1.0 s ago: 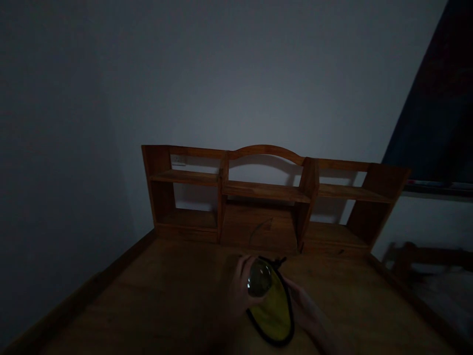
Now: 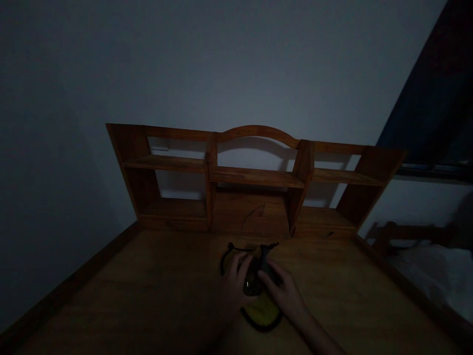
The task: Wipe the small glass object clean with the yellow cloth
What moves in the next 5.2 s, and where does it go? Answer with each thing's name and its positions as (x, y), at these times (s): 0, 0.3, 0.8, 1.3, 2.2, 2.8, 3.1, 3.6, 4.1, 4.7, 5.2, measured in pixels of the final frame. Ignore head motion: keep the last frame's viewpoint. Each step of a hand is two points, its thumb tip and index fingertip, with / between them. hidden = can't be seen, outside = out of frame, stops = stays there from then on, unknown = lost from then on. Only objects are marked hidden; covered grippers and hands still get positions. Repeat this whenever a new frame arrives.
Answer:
small glass object: (253, 279) (252, 277) (256, 282) (258, 287) (253, 274) (258, 285) (256, 277) (254, 280) (259, 289) (257, 288) (260, 292)
left hand: (254, 293)/(254, 257) (254, 289)/(252, 256) (260, 293)/(259, 260) (260, 292)/(263, 264) (255, 283)/(254, 255) (258, 293)/(264, 264) (254, 287)/(256, 257) (256, 286)/(257, 258) (261, 294)/(263, 265) (265, 307)/(259, 262) (266, 307)/(264, 267)
right hand: (263, 274)/(262, 261) (270, 267)/(266, 262) (264, 274)/(260, 264) (264, 275)/(265, 270) (264, 277)/(263, 264) (264, 278)/(261, 266) (266, 275)/(262, 264) (265, 277)/(266, 252) (265, 275)/(262, 260) (264, 277)/(260, 263) (265, 282)/(259, 262)

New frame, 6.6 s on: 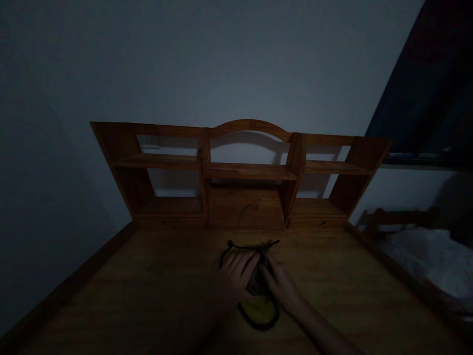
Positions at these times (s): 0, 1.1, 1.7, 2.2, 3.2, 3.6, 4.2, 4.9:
small glass object: (256, 280) (255, 278) (256, 277) (249, 265) (257, 277) (255, 272) (252, 266) (251, 265)
yellow cloth with dark trim: (253, 292) (251, 291) (256, 294) (246, 290) (251, 289) (251, 292) (249, 294) (247, 299)
left hand: (264, 293)/(259, 256) (264, 294)/(258, 256) (262, 292)/(258, 254) (258, 282)/(247, 246) (260, 287)/(261, 255) (255, 284)/(260, 252) (253, 278)/(250, 248) (255, 278)/(248, 248)
right hand: (263, 267)/(256, 255) (260, 270)/(254, 255) (265, 262)/(259, 263) (262, 258)/(255, 252) (266, 261)/(261, 259) (262, 264)/(257, 256) (265, 268)/(260, 260) (259, 268)/(255, 266)

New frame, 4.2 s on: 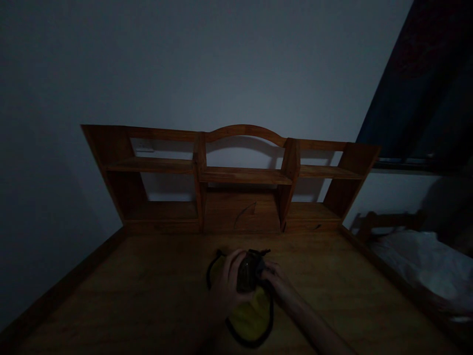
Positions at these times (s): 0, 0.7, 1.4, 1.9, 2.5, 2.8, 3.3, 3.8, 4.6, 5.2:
small glass object: (248, 273) (246, 272) (243, 267) (249, 279) stops
left hand: (248, 285)/(245, 254) (250, 285)/(243, 254) (250, 283)/(240, 249) (251, 294)/(248, 257) (254, 298)/(247, 258) (253, 297)/(247, 258) (256, 303)/(250, 262) (255, 302)/(248, 260) (254, 304)/(249, 263) (255, 298)/(246, 260)

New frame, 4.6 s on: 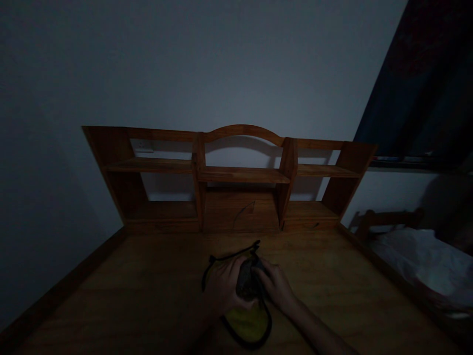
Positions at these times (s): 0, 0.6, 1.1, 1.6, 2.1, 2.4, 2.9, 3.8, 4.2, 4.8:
small glass object: (247, 281) (247, 278) (242, 271) (248, 282) (247, 281) (246, 279) (243, 272) (249, 281) (249, 278) (248, 277)
left hand: (252, 300)/(247, 260) (253, 294)/(244, 257) (249, 289)/(239, 254) (257, 302)/(248, 260) (254, 302)/(245, 260) (253, 299)/(243, 257) (251, 291)/(239, 251) (254, 298)/(249, 258) stops
right hand: (257, 268)/(251, 267) (254, 271)/(250, 261) (257, 271)/(250, 265) (254, 272)/(251, 260) (257, 263)/(253, 270) (260, 265)/(254, 262) (261, 277)/(256, 258) (258, 268)/(252, 260) (260, 266)/(252, 264) (256, 272)/(252, 255)

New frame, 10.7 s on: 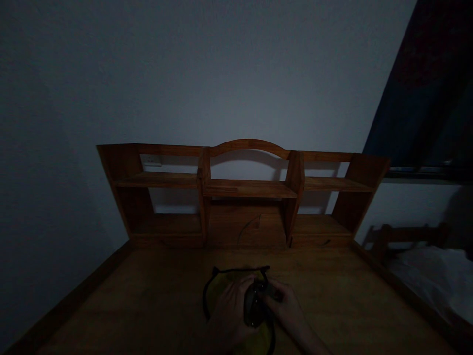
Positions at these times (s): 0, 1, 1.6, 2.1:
yellow cloth with dark trim: (240, 312) (243, 317) (244, 322) (243, 318)

